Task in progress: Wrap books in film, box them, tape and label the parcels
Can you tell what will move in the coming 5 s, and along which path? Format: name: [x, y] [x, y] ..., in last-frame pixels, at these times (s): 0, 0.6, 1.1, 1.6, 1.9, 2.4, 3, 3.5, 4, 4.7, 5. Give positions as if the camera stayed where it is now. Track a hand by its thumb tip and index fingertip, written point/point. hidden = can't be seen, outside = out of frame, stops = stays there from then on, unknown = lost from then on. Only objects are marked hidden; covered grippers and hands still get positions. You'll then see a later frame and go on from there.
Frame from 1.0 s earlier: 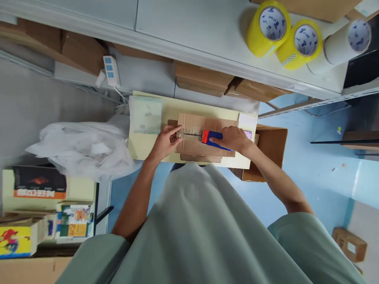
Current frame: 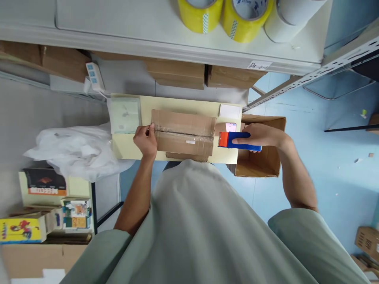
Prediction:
brown cardboard box: [182, 134] [184, 135] [184, 135] [178, 135] [180, 137] [180, 137] [180, 137] [180, 135] [180, 136] [171, 119] [175, 131]
orange and blue tape dispenser: [238, 140] [243, 146] [226, 142] [219, 136] [225, 129] [118, 1] outside stops
left hand: [152, 124]/[154, 128] [154, 124]/[156, 129] [153, 125]/[155, 129] [147, 127]/[149, 132] [140, 122]/[140, 118] [81, 39]/[86, 16] [87, 79]/[86, 64] [158, 134]/[151, 126] [151, 130]/[156, 128] [137, 143]/[141, 138] [143, 148]/[147, 144]
right hand: [229, 144]/[248, 146] [239, 147]/[253, 153] [224, 144]/[232, 145] [215, 139]/[222, 140] [223, 132]/[233, 135] [132, 36]/[143, 10] [125, 30]/[129, 4] [195, 135]/[210, 128] [206, 132]/[205, 137] [198, 149]/[200, 149] [201, 150]/[201, 152]

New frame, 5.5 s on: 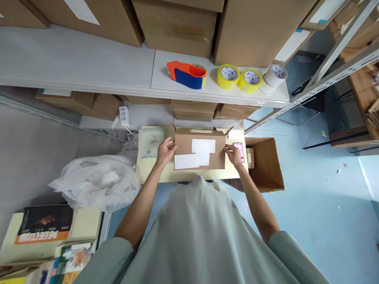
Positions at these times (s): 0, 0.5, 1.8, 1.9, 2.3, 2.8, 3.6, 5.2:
left hand: [176, 146]/[173, 136] [174, 162]/[174, 160] [199, 165]/[200, 156] [199, 165]/[199, 156] [200, 165]/[199, 157] [176, 154]/[173, 145] [149, 146]/[137, 144] [147, 139]/[141, 139]
right hand: [223, 145]/[222, 146] [224, 159]/[224, 161] [227, 128]/[223, 127] [238, 130]/[232, 131] [234, 150]/[232, 147] [223, 150]/[226, 149] [223, 152]/[227, 152] [226, 148]/[227, 147]

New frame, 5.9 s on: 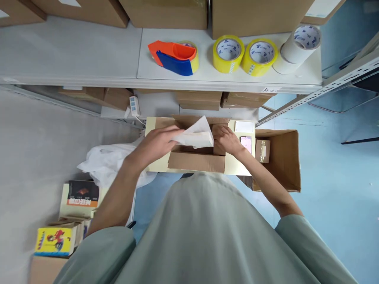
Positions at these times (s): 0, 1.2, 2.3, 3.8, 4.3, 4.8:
brown cardboard box: [197, 150] [195, 147] [199, 139] [200, 148] [201, 147] [203, 144]
left hand: [174, 140]/[187, 135] [170, 139]/[173, 130] [180, 151]/[175, 134] [175, 146]/[171, 140] [180, 149]/[178, 143] [135, 100]/[141, 99]
right hand: [216, 141]/[213, 139] [228, 149]/[228, 142] [222, 136]/[224, 130] [213, 147]/[221, 135] [207, 150]/[212, 136] [179, 80]/[186, 56]

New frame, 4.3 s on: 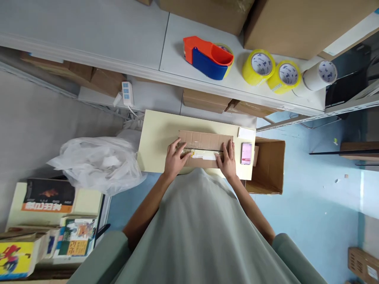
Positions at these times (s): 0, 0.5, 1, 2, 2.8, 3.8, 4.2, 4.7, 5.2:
orange and blue tape dispenser: [208, 58] [208, 58] [206, 61] [176, 152] [179, 154] [195, 153] [212, 153] [209, 153] [264, 157]
left hand: [190, 151]/[188, 145] [168, 99]/[174, 99] [143, 104]/[151, 102] [139, 151]/[146, 152] [173, 143]/[177, 149] [189, 154]/[189, 140] [186, 154]/[187, 139] [183, 143]/[180, 140] [180, 142]/[180, 141]
right hand: [217, 155]/[224, 142] [216, 85]/[227, 63] [196, 70]/[212, 60] [170, 167]/[181, 149] [171, 154]/[194, 159] [188, 153]/[209, 157] [206, 152]/[219, 153] [205, 152]/[214, 149] [256, 156]/[265, 157]

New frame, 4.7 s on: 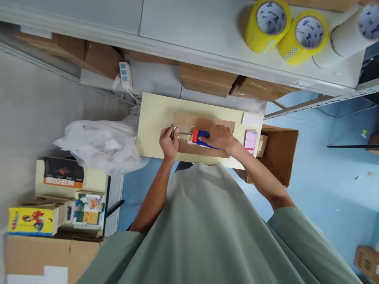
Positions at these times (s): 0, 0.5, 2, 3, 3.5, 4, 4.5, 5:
brown cardboard box: [201, 135] [199, 133] [200, 133] [181, 130] [178, 127] stops
orange and blue tape dispenser: [204, 139] [266, 146] [239, 133] [218, 150] [223, 155] [219, 155] [215, 152] [215, 150]
left hand: [177, 127]/[175, 124] [174, 127]/[175, 126] [174, 127]/[176, 136] [158, 146]/[157, 149] [157, 150]/[144, 139] [201, 150]/[204, 141] [201, 150]/[204, 141] [203, 143]/[205, 135]
right hand: [199, 138]/[210, 135] [256, 144]/[268, 146] [237, 131]/[237, 138] [216, 151]/[215, 153] [220, 159]/[227, 155] [216, 161]/[222, 155] [211, 157]/[217, 151] [210, 156]/[216, 151]

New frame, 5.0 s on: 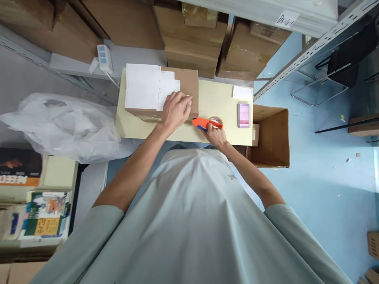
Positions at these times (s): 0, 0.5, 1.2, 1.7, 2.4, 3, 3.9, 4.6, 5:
brown cardboard box: [162, 92] [162, 95] [170, 92] [174, 84] [169, 90] [172, 92] [167, 94] [166, 94] [164, 94]
orange and blue tape dispenser: [208, 124] [205, 127] [208, 119] [210, 110] [182, 123] [216, 102] [193, 128] [220, 113] [211, 106]
left hand: [192, 102]/[194, 97] [210, 83]/[203, 70] [204, 100]/[203, 96] [204, 118]/[205, 116] [199, 90]/[199, 91] [201, 97]/[201, 99] [193, 115]/[195, 113] stops
right hand: [202, 130]/[209, 126] [202, 131]/[206, 129] [213, 120]/[209, 121] [216, 111]/[209, 110] [184, 125]/[178, 129] [217, 103]/[216, 103] [192, 133]/[186, 134] [219, 119]/[220, 113] [208, 110]/[211, 108]

